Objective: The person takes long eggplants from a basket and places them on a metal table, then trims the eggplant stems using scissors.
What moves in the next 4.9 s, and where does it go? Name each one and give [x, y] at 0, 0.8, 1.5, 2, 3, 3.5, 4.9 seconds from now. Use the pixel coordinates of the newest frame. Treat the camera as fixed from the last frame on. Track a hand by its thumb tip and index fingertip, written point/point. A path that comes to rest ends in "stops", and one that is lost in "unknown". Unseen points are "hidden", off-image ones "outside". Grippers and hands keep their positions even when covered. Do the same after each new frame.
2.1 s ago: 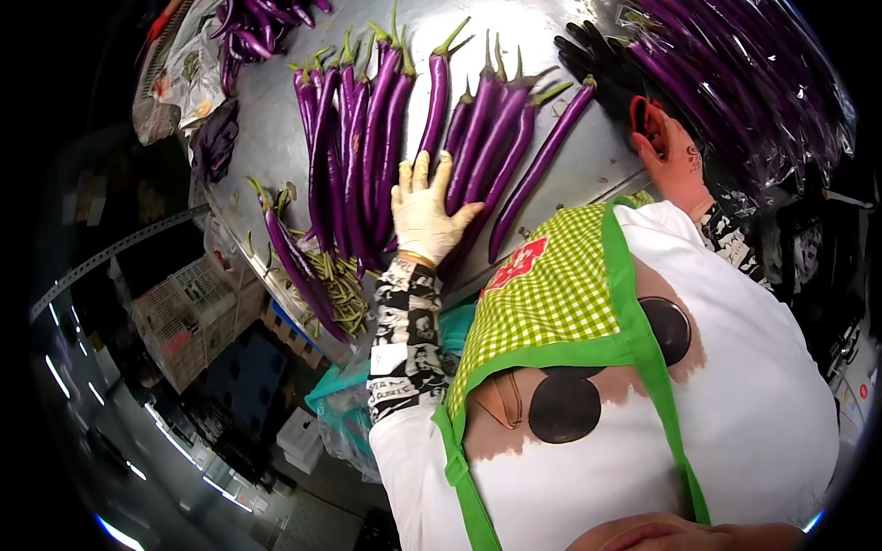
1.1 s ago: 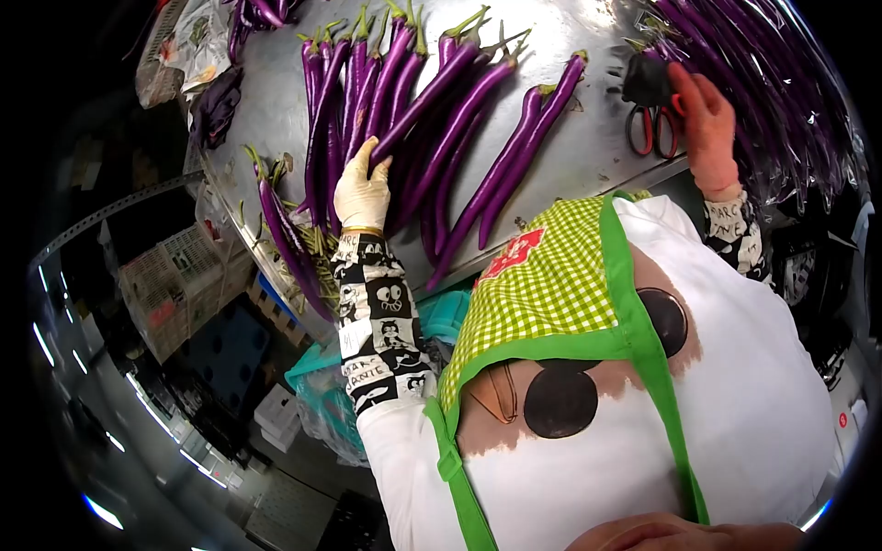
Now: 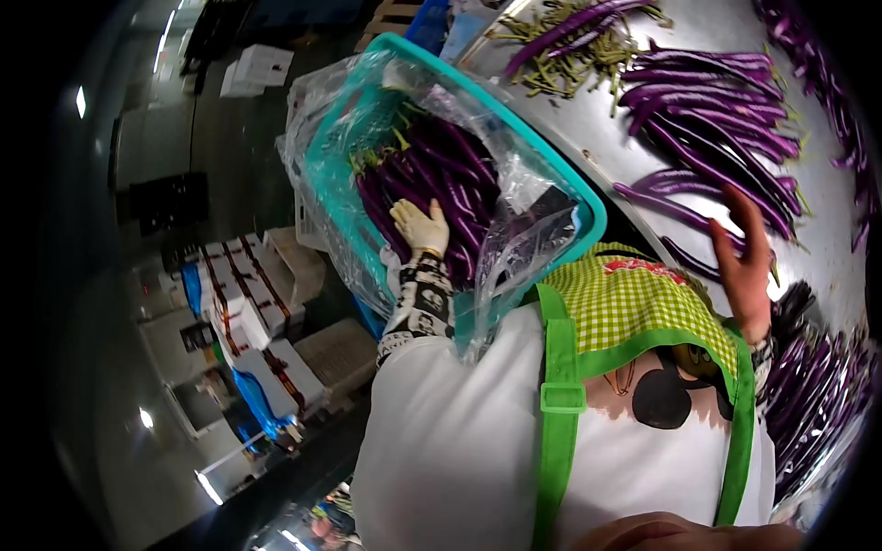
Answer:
large bunch of long eggplants: [438, 179] [444, 182] [456, 182] [454, 176] [450, 175] [445, 172] [467, 122]
left hand: [434, 202]/[399, 199] [440, 194]/[406, 215] [464, 193]/[429, 208] [448, 185]/[428, 211] [393, 177]/[427, 173] [417, 174]/[438, 176] [473, 248]/[466, 175]
right hand: [712, 224]/[727, 185] [496, 198]/[511, 153] [486, 189]/[523, 172] [477, 192]/[517, 190] [469, 175]/[460, 149] [434, 176]/[442, 163] [531, 272]/[550, 137]

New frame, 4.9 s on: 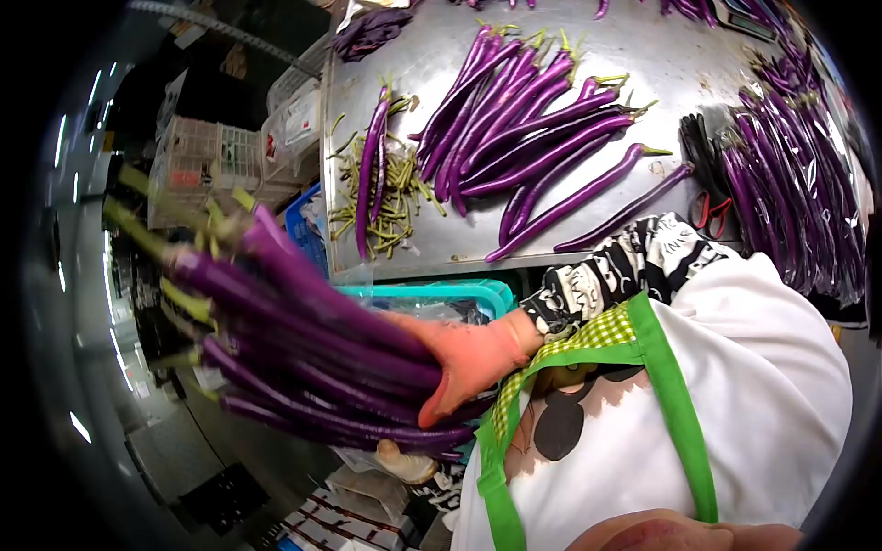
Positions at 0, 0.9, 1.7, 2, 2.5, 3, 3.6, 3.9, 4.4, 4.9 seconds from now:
red-handled scissors: [708, 201] [708, 201] [708, 201] [708, 201] [708, 201] [708, 201] [708, 201] [708, 201] [707, 199] [722, 237]
large bunch of long eggplants: [324, 351] [542, 130] [537, 139] [540, 134] [534, 115] [509, 95] [531, 88] stops
left hand: [382, 438]/[357, 384] [503, 145]/[488, 118] [433, 90]/[428, 58] [463, 67]/[423, 30] [461, 63]/[428, 62] [415, 47]/[418, 44] [551, 122]/[552, 104] [601, 187]/[595, 141] [575, 162]/[552, 114] [581, 152]/[572, 119]
right hand: [429, 425]/[365, 322] [555, 207]/[562, 221] [653, 208]/[650, 224] [639, 180]/[636, 200] [588, 116]/[573, 109] [564, 104]/[564, 124] [642, 170]/[656, 159] [690, 216]/[713, 203] [698, 219]/[719, 200] [701, 243]/[715, 224]

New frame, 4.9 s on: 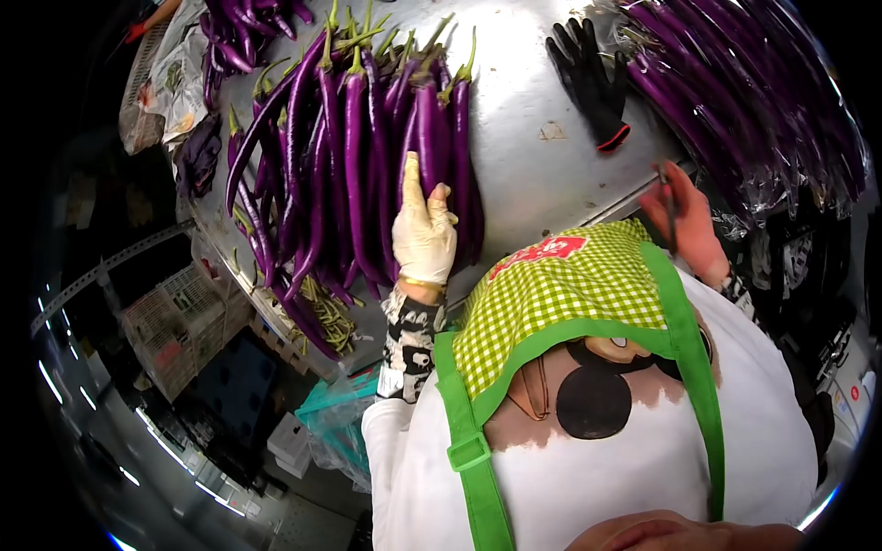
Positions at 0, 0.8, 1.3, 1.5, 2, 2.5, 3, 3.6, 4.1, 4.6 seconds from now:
red-handled scissors: [668, 200] [664, 152] [584, 175] [581, 169] [583, 161] [566, 164] [559, 179] [551, 141] [545, 112] [567, 149]
black rubber glove: [590, 83] [618, 110] [600, 101] stops
long purple eggplant: [460, 145] [456, 172] [446, 222] [458, 233] [466, 236] [480, 186] [492, 207] stops
thick purple eggplant: [429, 149] [430, 169] [408, 195] [429, 197] [457, 207] [467, 216] [460, 234] [508, 230] stops
slender dark eggplant: hidden hidden hidden hidden [459, 149] [459, 149] [459, 149] [459, 149] [452, 203] [471, 172]
curved purple eggplant: hidden hidden hidden hidden [439, 163] [439, 163] [439, 163] [439, 163] [437, 192] [452, 171]
left hand: [443, 188]/[412, 154] [446, 225]/[458, 199] [422, 244]/[443, 227] [429, 251]/[453, 237] [470, 261]/[464, 244] [470, 255]/[458, 229] [468, 251]/[449, 225] [478, 214]/[460, 183] [419, 282]/[407, 248] [470, 244]/[456, 202]
right hand: [646, 200]/[656, 165] [646, 158]/[646, 128] [596, 188]/[579, 192] [586, 177]/[571, 186] [580, 176]/[585, 185] [575, 173]/[564, 182] [568, 192]/[563, 196] [528, 36]/[535, 22] [540, 137]/[535, 118] [567, 169]/[577, 177]

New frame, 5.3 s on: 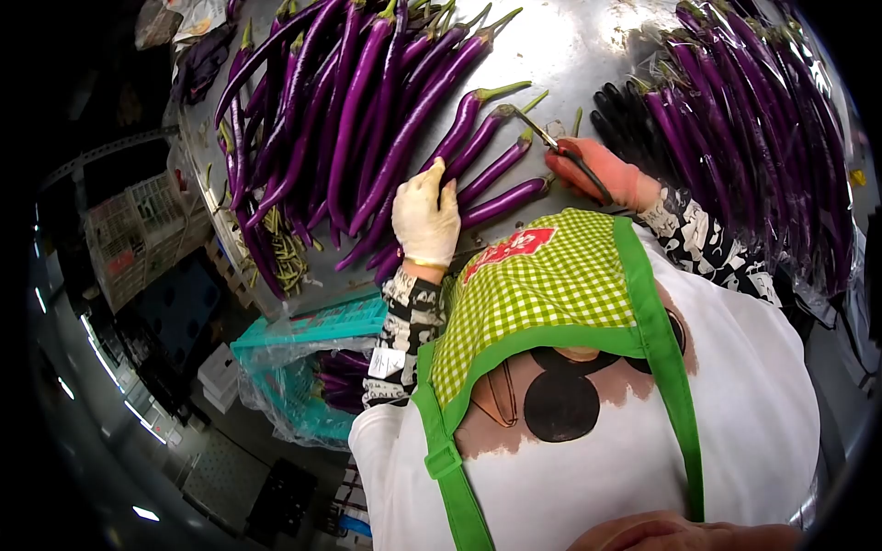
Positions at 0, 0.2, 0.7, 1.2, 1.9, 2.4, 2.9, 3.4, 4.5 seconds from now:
red-handled scissors: [555, 146] [558, 151] [571, 145] [551, 137] [553, 137] [568, 83] [568, 123] [537, 67] [570, 87]
slender dark eggplant: [471, 147] [475, 148] [481, 145] [500, 172] stops
curved purple eggplant: [452, 138] [452, 138] [452, 138] [459, 135] [472, 145] [469, 150] [469, 150] [469, 150] hidden
long purple eggplant: [413, 127] [413, 127] [413, 127] [413, 127] [413, 127] [453, 97] [463, 151] [451, 118] [477, 133]
left hand: [455, 184]/[440, 162] [468, 179]/[450, 165] [458, 174]/[443, 162] [450, 169]/[434, 140] [460, 180]/[456, 149] [435, 136]/[425, 108] [433, 195]/[426, 160] [432, 127]/[388, 94] [443, 173]/[438, 149]
right hand: [551, 165]/[559, 171] [552, 164]/[561, 166] [566, 168]/[568, 169] [545, 157]/[554, 170] [550, 158]/[557, 161] [559, 95]/[559, 110] [570, 147]/[575, 154] [534, 84]/[536, 94] [573, 114]/[565, 104]

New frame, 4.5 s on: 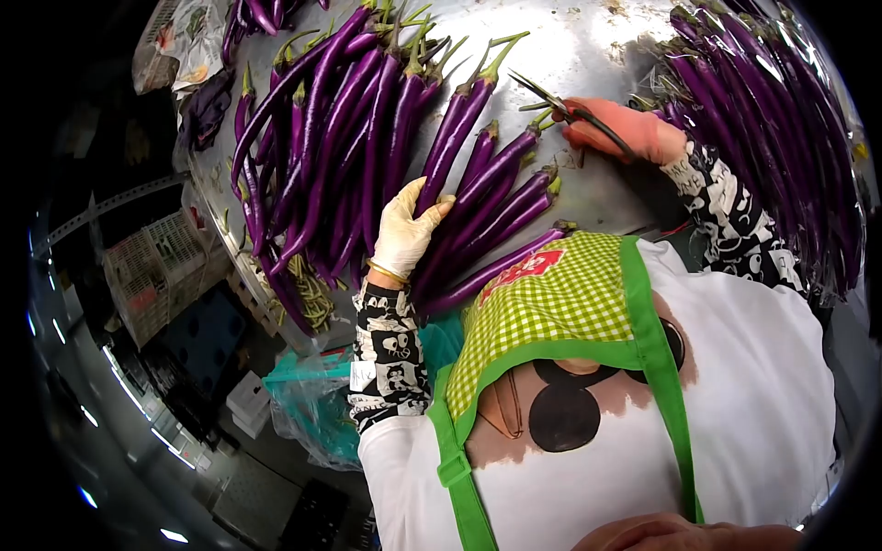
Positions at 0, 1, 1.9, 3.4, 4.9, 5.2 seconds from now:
red-handled scissors: [560, 106] [558, 119] [552, 113] [565, 117] [570, 74] [570, 74]
bunch of trimmed eggplants: hidden hidden [493, 220] [493, 220] [484, 209] [493, 192]
left hand: [450, 203]/[442, 181] [462, 231]/[448, 202] [470, 182]/[438, 149] [399, 147]/[360, 126] [446, 238]/[400, 174] [491, 264]/[428, 175]
right hand: [565, 133]/[557, 123] [559, 144]/[554, 140] [562, 136]/[564, 125] [573, 134]/[571, 117] [573, 229]/[564, 228] [552, 216]/[564, 217]

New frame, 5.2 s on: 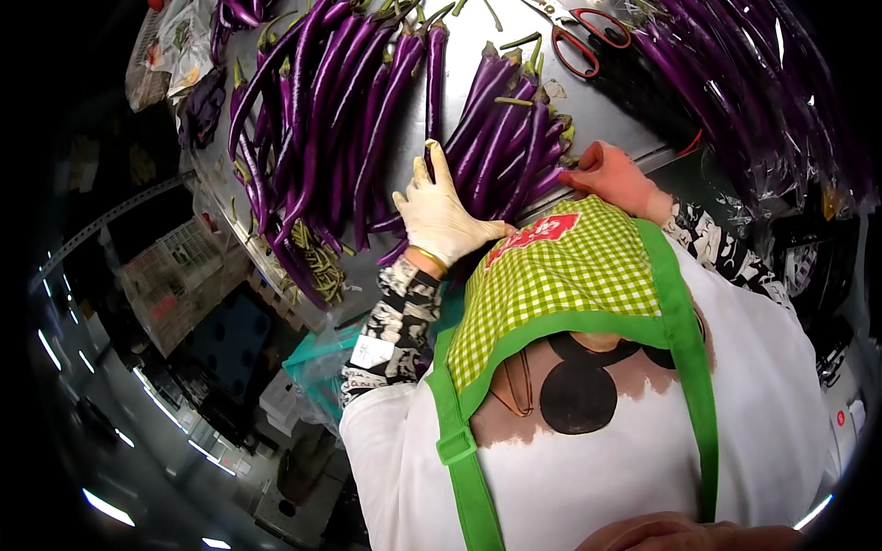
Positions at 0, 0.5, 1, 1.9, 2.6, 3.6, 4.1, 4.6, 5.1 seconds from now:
bunch of trimmed eggplants: [496, 152] [451, 111] [453, 135] [428, 137] [434, 135] [362, 3] outside hidden hidden
slender curved eggplant: hidden hidden hidden hidden hidden outside outside [538, 11] [534, 5]
left hand: [503, 230]/[425, 141] [471, 151]/[386, 107] [439, 146]/[441, 133] [375, 80]/[436, 65] [419, 121]/[467, 104] [329, 27]/outside outside unknown
right hand: [565, 174]/[579, 175] [490, 79]/[506, 69] [499, 178]/[455, 151] [413, 86]/[432, 97] [454, 206]/[428, 93] [474, 11]/outside outside [556, 44]/[557, 9] [553, 37]/[556, 5]

